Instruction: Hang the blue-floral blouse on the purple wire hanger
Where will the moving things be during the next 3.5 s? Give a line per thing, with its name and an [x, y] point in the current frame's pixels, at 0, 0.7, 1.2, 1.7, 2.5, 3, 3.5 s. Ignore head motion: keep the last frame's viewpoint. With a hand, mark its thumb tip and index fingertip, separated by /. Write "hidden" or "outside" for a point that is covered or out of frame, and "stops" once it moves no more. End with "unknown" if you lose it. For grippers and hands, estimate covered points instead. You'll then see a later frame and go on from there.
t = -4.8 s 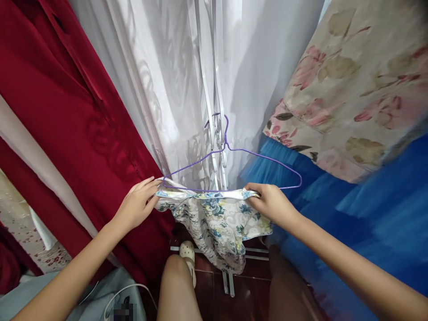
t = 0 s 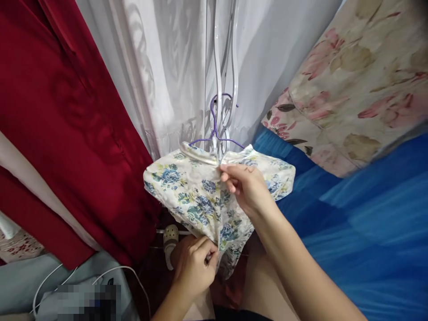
blue-floral white blouse: [213, 203] [211, 204] [205, 197] [223, 204] [273, 225] [227, 203] [219, 195]
left hand: [214, 252]/[215, 259] [215, 167]/[220, 167] [166, 151]/[165, 152] [176, 188]/[179, 192] [225, 259]/[223, 257] [166, 207]/[164, 204] [162, 151]/[167, 142]
right hand: [224, 167]/[224, 173] [220, 173]/[225, 181] [211, 189]/[213, 196] [228, 218]/[231, 223] [297, 191]/[296, 196] [248, 149]/[248, 158] [248, 158]/[241, 163]

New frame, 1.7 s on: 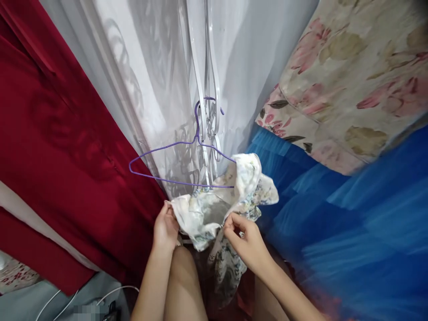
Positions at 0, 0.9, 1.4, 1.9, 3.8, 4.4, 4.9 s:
blue-floral white blouse: [221, 214] [275, 237] [222, 214] [212, 208] [222, 249] [210, 236] [221, 261]
purple wire hanger: [196, 148] [196, 148] [196, 148] [196, 148] [245, 137] [223, 131] [221, 146]
left hand: [169, 200]/[173, 204] [226, 279]/[224, 277] [160, 223]/[158, 220] [149, 163]/[153, 154] [153, 200]/[187, 197] unknown
right hand: [226, 230]/[229, 236] [297, 198]/[297, 202] [239, 153]/[240, 163] [239, 165]/[233, 169] [312, 200]/[313, 151] [303, 185]/[290, 143] [317, 205]/[290, 149]

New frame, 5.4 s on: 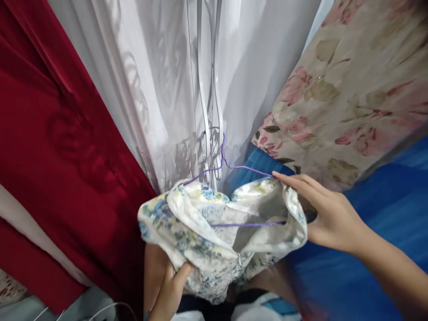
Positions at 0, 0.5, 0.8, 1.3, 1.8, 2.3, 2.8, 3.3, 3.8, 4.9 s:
blue-floral white blouse: [217, 250] [214, 246] [213, 249] [218, 259] [227, 244] [221, 237] [227, 268] [214, 228] [225, 229] [229, 253]
left hand: [190, 265]/[184, 254] [186, 289]/[185, 272] [187, 299]/[186, 279] [176, 294]/[158, 275] [234, 285]/[231, 287] [227, 286]/[229, 291] [231, 210]/[233, 205] [154, 168]/[159, 171] [197, 220]/[197, 221] [211, 254]/[213, 251]
right hand: [286, 211]/[277, 175] [233, 267]/[231, 269] [227, 266]/[227, 269] [235, 286]/[237, 301] [236, 283]/[239, 298] [235, 187]/[235, 196] [231, 207]/[232, 214] [222, 225]/[227, 233] [241, 230]/[243, 240] [249, 214]/[248, 210]

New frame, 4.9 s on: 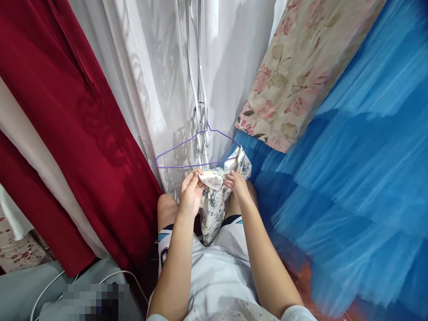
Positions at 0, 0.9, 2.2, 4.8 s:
blue-floral white blouse: [215, 192] [226, 218] [198, 181] [209, 178]
left hand: [200, 174]/[202, 175] [218, 197]/[223, 203] [161, 155]/[165, 150] [183, 134]/[180, 138]
right hand: [231, 172]/[232, 171] [228, 190]/[225, 191] [220, 161]/[227, 167] [246, 139]/[236, 151]

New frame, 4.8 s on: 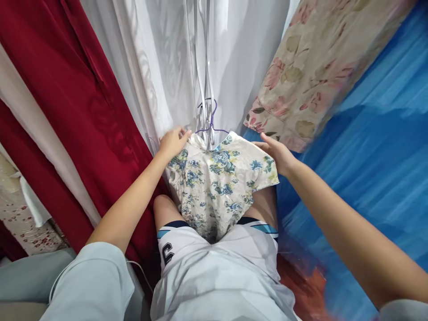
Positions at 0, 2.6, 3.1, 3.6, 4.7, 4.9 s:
blue-floral white blouse: [215, 178] hidden [196, 192] [199, 189] [202, 181] [200, 181]
purple wire hanger: [211, 129] hidden [201, 134] stops
right hand: [256, 139]/[244, 151] [226, 210]/[216, 219] [209, 197]/[213, 209] [210, 201]/[215, 210] [205, 201]/[209, 208] [206, 191]/[211, 199]

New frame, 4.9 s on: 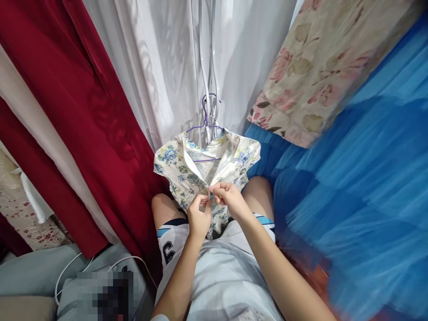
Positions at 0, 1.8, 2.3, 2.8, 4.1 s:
blue-floral white blouse: [204, 177] [215, 187] [219, 217] [242, 197] [215, 176]
left hand: [212, 201]/[213, 199] [164, 178]/[168, 179] [224, 184]/[223, 173] [219, 200]/[213, 202] [175, 135]/[179, 127]
right hand: [210, 187]/[216, 194] [220, 183]/[221, 188] [213, 194]/[212, 194] [266, 172]/[266, 169] [235, 141]/[233, 139]

